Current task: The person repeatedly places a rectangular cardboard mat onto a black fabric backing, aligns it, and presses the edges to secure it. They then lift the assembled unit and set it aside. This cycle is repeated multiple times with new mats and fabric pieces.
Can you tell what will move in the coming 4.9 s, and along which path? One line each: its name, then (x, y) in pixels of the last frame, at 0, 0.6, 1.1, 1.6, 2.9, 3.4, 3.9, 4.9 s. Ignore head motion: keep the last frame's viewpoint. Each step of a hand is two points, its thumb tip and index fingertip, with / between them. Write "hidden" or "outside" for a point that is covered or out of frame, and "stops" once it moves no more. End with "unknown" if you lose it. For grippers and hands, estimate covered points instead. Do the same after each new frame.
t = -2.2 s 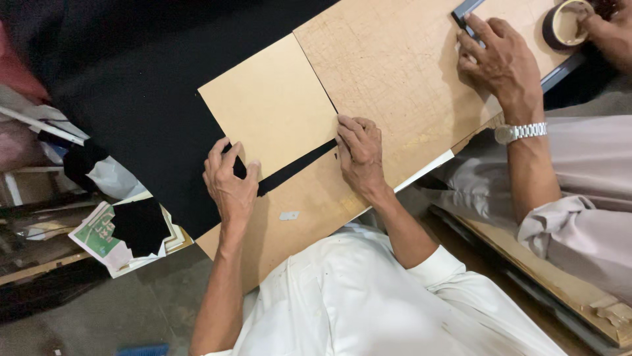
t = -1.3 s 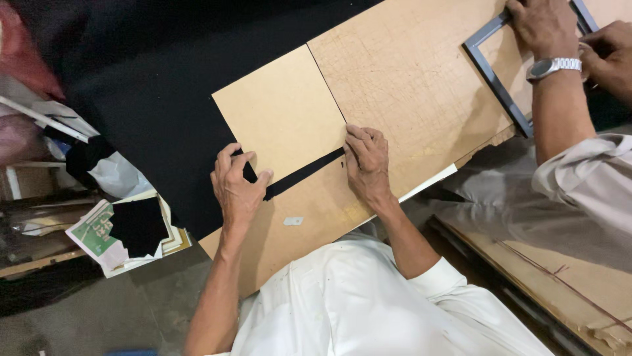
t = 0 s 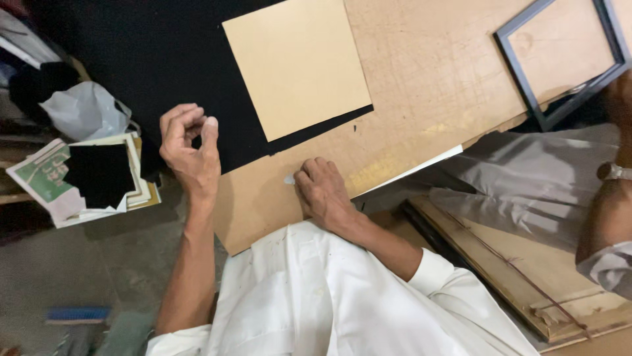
small silver blade: (290, 180) (300, 182) (316, 185) (360, 135) (226, 23) (228, 23) hidden hidden
left hand: (213, 119)/(204, 110) (296, 86)/(281, 43) (275, 65)/(253, 26) (323, 91)/(302, 31) (327, 111)/(296, 28) (328, 110)/(296, 27) (331, 110)/(298, 29) (340, 111)/(300, 28)
right hand: (299, 186)/(297, 178) (313, 203)/(303, 180) (328, 195)/(318, 182) (368, 135)/(367, 127) (233, 15)/(222, 13) (235, 19)/(228, 17) (242, 21)/(232, 22) outside

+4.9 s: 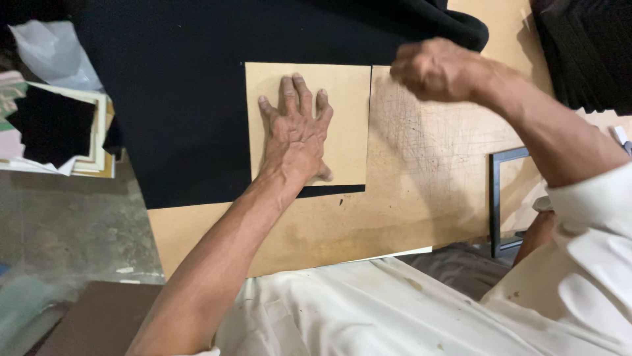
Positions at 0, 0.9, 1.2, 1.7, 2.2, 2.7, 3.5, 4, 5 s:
tan rectangular cardboard mat: (308, 125) (308, 125) (308, 125) (308, 125) (308, 125) (308, 125) (312, 122) (215, 92) (170, 168)
small silver blade: hidden (255, 70) (256, 69) (258, 67) (258, 151) (259, 228) (269, 222) stops
black fabric square: hidden hidden hidden hidden hidden hidden (310, 177) (322, 130) hidden
left hand: (333, 182)/(322, 91) (331, 144)/(329, 103) (323, 156)/(330, 106) (320, 175)/(339, 114) (312, 181)/(343, 111) (313, 178)/(347, 101) (282, 124)/(235, 102) (160, 120)/(161, 116) (147, 167)/(154, 156)
right hand: (407, 79)/(401, 82) (258, 89)/(260, 75) (267, 88)/(268, 75) (266, 85)/(265, 76) (268, 180)/(272, 173) (267, 238)/(269, 227) (352, 149)/(375, 131) (358, 151)/(386, 138) outside

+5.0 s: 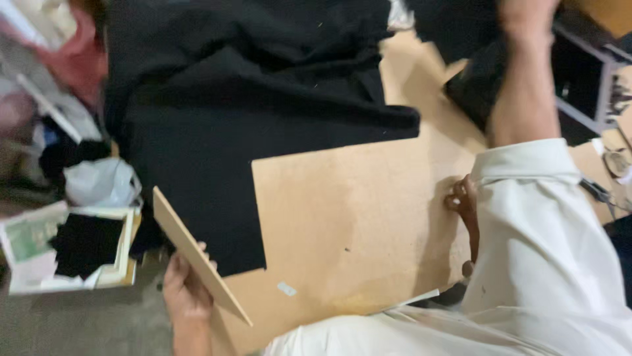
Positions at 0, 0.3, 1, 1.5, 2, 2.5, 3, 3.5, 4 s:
tan rectangular cardboard mat: (200, 255) (190, 278) (153, 305) outside (186, 314) (274, 178) stops
large black fabric sheet: (227, 114) (227, 114) (228, 138) (247, 121) (246, 138) (224, 123) (224, 123) (224, 123) (224, 98)
left hand: (181, 258)/(186, 249) (177, 265)/(187, 247) (145, 293)/(161, 276) outside/(143, 349) (139, 325)/(143, 310) (247, 191)/(241, 184) (216, 209)/(197, 196) (150, 176)/(140, 170) (127, 136)/(120, 124)

